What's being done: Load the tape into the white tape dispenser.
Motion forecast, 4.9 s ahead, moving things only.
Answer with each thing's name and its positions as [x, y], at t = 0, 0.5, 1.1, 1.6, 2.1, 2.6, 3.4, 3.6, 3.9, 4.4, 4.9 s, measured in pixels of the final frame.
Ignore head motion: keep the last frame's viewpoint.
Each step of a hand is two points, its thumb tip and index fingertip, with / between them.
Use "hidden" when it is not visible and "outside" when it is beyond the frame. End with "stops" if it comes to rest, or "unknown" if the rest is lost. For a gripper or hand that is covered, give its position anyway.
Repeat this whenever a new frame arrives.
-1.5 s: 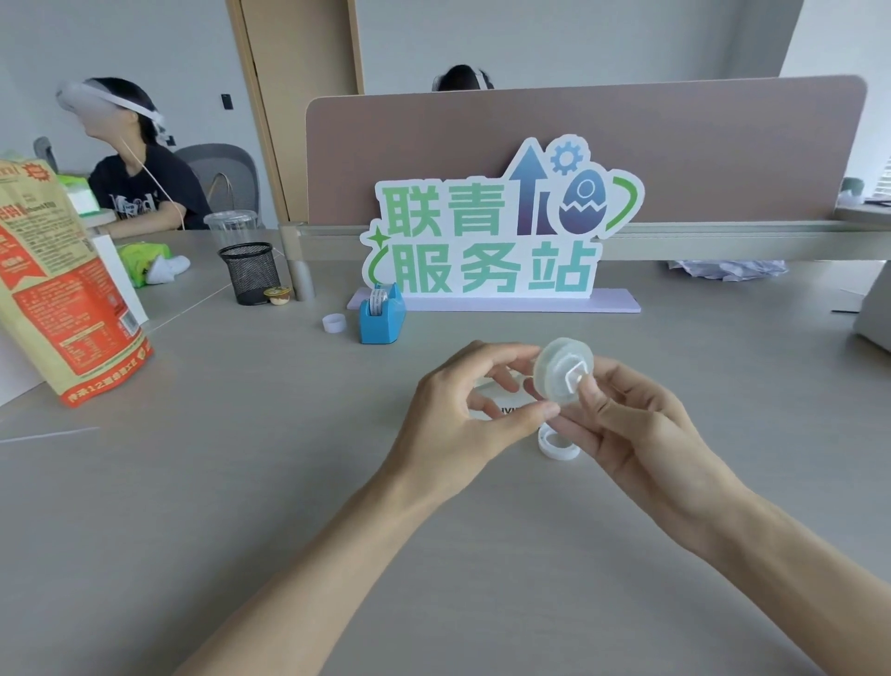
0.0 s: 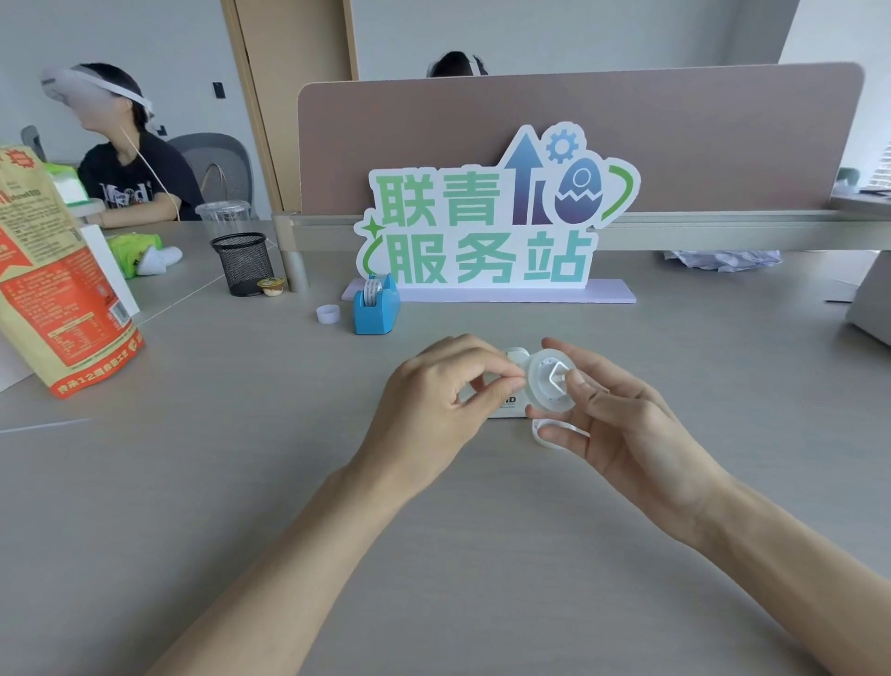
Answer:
clear tape roll with white hub: [551, 381] [551, 379] [549, 374] [538, 379] [528, 344] [511, 348] [502, 360] [498, 363] stops
left hand: [515, 378]/[517, 379] [503, 367]/[510, 372] [512, 370]/[522, 395] [501, 370]/[508, 382] [476, 319]/[479, 330] [459, 335]/[459, 348] [454, 339]/[455, 349] [455, 340]/[456, 349] [452, 339]/[454, 349] [426, 338]/[433, 344] [402, 343]/[410, 351]
right hand: [565, 377]/[535, 348] [565, 378]/[546, 341] [557, 387]/[551, 355] [551, 391]/[545, 365] [540, 344]/[525, 313] [524, 349]/[500, 319] [532, 358]/[500, 332] [532, 359]/[499, 342] [524, 375]/[498, 340] [516, 381]/[493, 341] [517, 381]/[496, 340]

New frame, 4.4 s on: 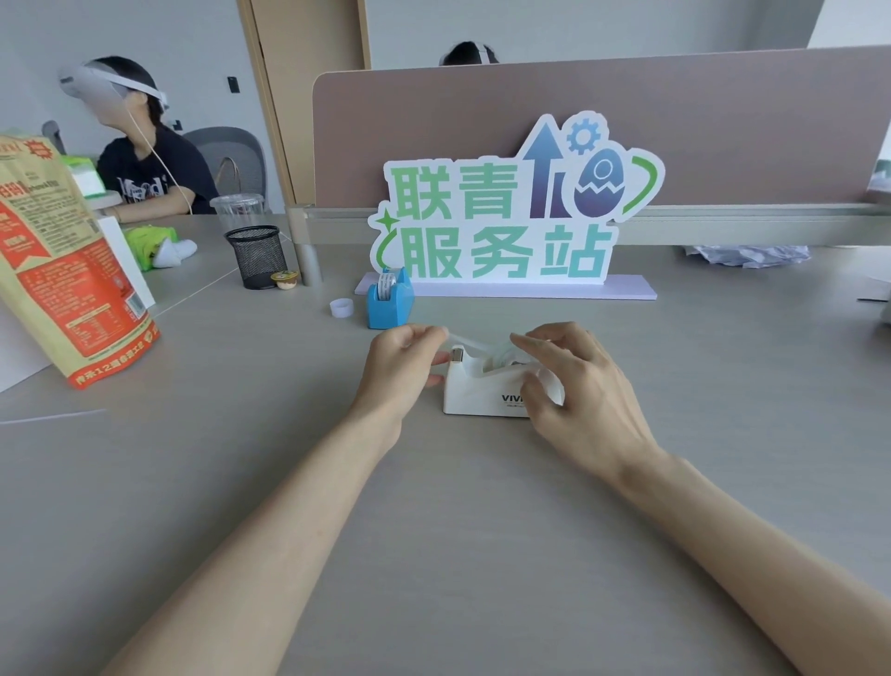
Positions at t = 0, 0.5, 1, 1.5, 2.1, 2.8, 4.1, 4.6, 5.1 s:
clear tape roll with white hub: [512, 362] [512, 362] [512, 358] [512, 358] [512, 358] [512, 358] [477, 332] [464, 292] [466, 289]
white tape dispenser: [503, 387] [503, 387] [503, 387] [503, 387] [503, 387] [503, 386] [475, 350] [464, 305] [466, 306]
left hand: [442, 333]/[450, 340] [418, 338]/[426, 346] [414, 343]/[411, 349] [413, 356]/[401, 379] [432, 371]/[426, 392] [452, 366]/[452, 378] [474, 366]/[468, 361] [465, 314]/[451, 319] [462, 356]/[451, 342]
right hand: [536, 378]/[512, 337] [537, 379]/[515, 337] [537, 379]/[517, 335] [536, 375]/[521, 335] [536, 375]/[520, 333] [530, 386]/[532, 329] [486, 354]/[493, 345] [475, 307]/[480, 301] [519, 388]/[507, 366]

